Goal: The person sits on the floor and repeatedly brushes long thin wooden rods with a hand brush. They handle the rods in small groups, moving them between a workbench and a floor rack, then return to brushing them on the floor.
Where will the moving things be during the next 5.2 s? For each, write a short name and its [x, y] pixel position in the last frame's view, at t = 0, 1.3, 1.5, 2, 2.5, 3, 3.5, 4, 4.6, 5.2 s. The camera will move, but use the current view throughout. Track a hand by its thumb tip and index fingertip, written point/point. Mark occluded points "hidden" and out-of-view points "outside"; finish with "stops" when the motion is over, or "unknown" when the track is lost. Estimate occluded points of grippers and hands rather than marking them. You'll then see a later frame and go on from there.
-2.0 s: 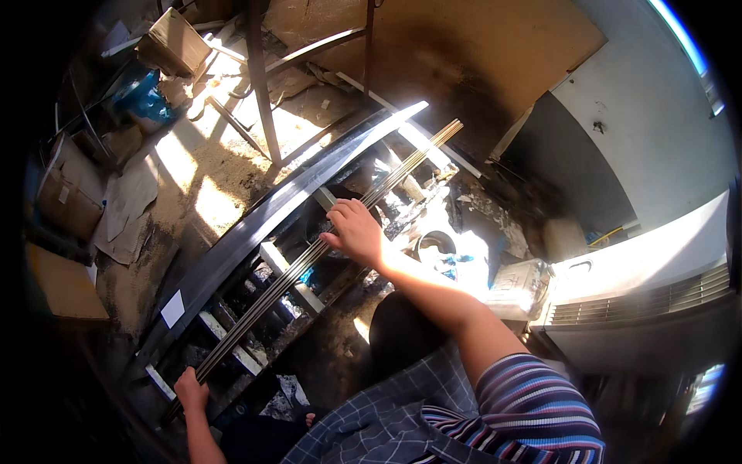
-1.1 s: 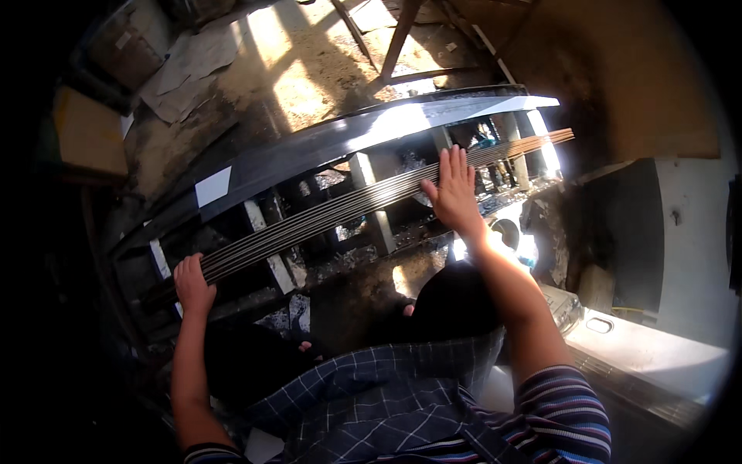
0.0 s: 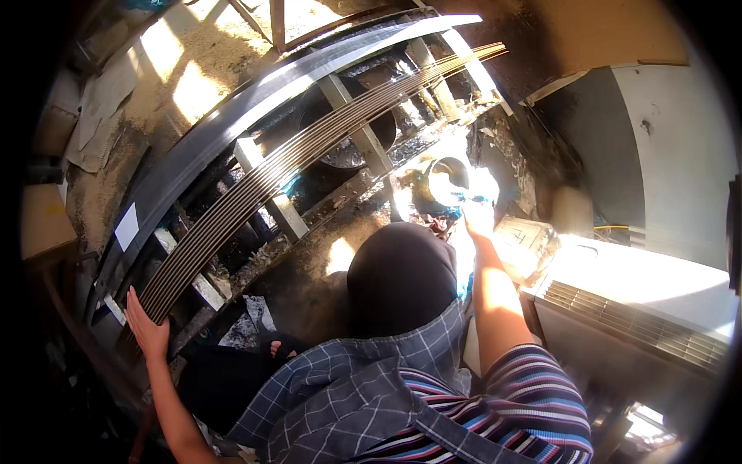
bundle of long thin wooden rods: [282, 171] [289, 163] [284, 169] [251, 204] [234, 218] [232, 215] [261, 198] [299, 174] [292, 172] [230, 218]
yellow and blue paintbrush: [466, 195] [484, 188] [468, 178] [454, 182] [364, 199] [156, 290] [299, 149] [475, 64] [527, 58] [298, 158]
left hand: [158, 314]/[133, 286] [157, 331]/[127, 304] [160, 329]/[129, 301] [162, 310]/[138, 290] [161, 303]/[143, 291] [160, 304]/[144, 290] [158, 306]/[142, 291] [153, 312]/[138, 295] [153, 327]/[137, 309] [160, 305]/[137, 283]
right hand: [471, 204]/[486, 196] [489, 190]/[495, 186] [480, 185]/[485, 178] [461, 200]/[458, 190] [419, 209]/[411, 202] [154, 274]/[161, 266] [327, 111]/[343, 120] [498, 46]/[500, 51] [535, 66]/[541, 57] [346, 148]/[347, 138]

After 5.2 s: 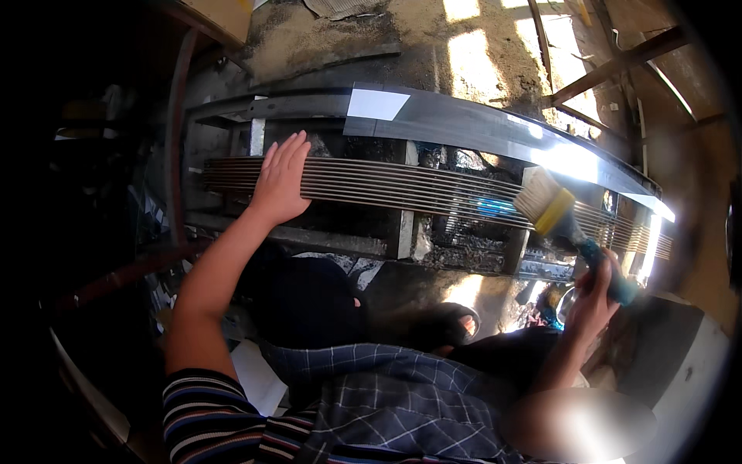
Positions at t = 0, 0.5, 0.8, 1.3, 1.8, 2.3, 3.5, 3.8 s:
bundle of long thin wooden rods: [458, 195] [482, 198] [450, 195] [490, 201] [489, 200] [469, 196] [473, 203] [480, 205]
yellow and blue paintbrush: [568, 229] [375, 180] [525, 204] [633, 238] [674, 257] [671, 287] [559, 222] [632, 247]
left hand: [306, 184]/[306, 144] [310, 180]/[306, 151] [306, 176]/[304, 149] [287, 172]/[290, 145] [283, 170]/[286, 145] [298, 191]/[298, 140] [303, 177]/[302, 153] [294, 172]/[293, 146]
right hand: [605, 262]/[601, 251] [402, 176]/[414, 171] [561, 197]/[561, 207] [659, 239]/[656, 244] [683, 255]/[685, 256] [668, 317]/[670, 313] [594, 225]/[592, 230] [656, 254]/[652, 257]

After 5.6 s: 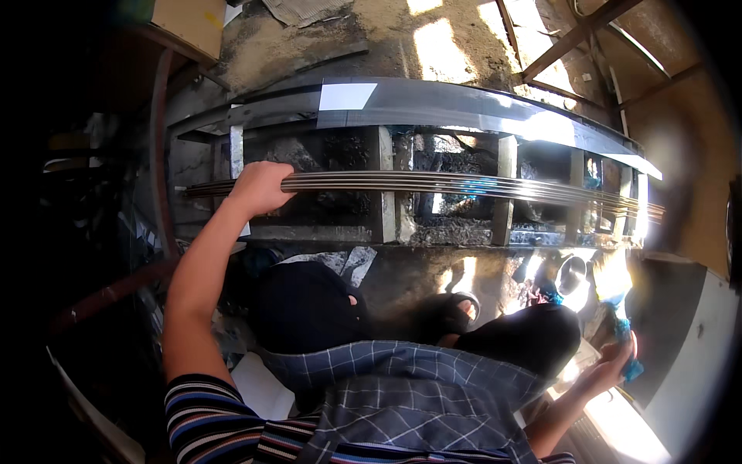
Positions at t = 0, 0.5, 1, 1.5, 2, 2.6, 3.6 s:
bundle of long thin wooden rods: [446, 183] [426, 185] [421, 185] [435, 177] [399, 184] [479, 183] [469, 174]
yellow and blue paintbrush: [618, 304] [391, 181] [570, 214] [516, 192] [473, 191] [605, 205] [657, 247]
left hand: [290, 186]/[281, 181] [292, 176]/[290, 167] [292, 196]/[293, 193] [288, 178]/[289, 168] [282, 204]/[284, 205] [278, 181]/[278, 173] [273, 175]/[275, 168]
right hand: [625, 335]/[625, 325] [439, 180]/[443, 180] [607, 233]/[602, 229] [558, 195]/[554, 197] [532, 201]/[525, 199] [632, 209]/[627, 211] [665, 277]/[662, 271]

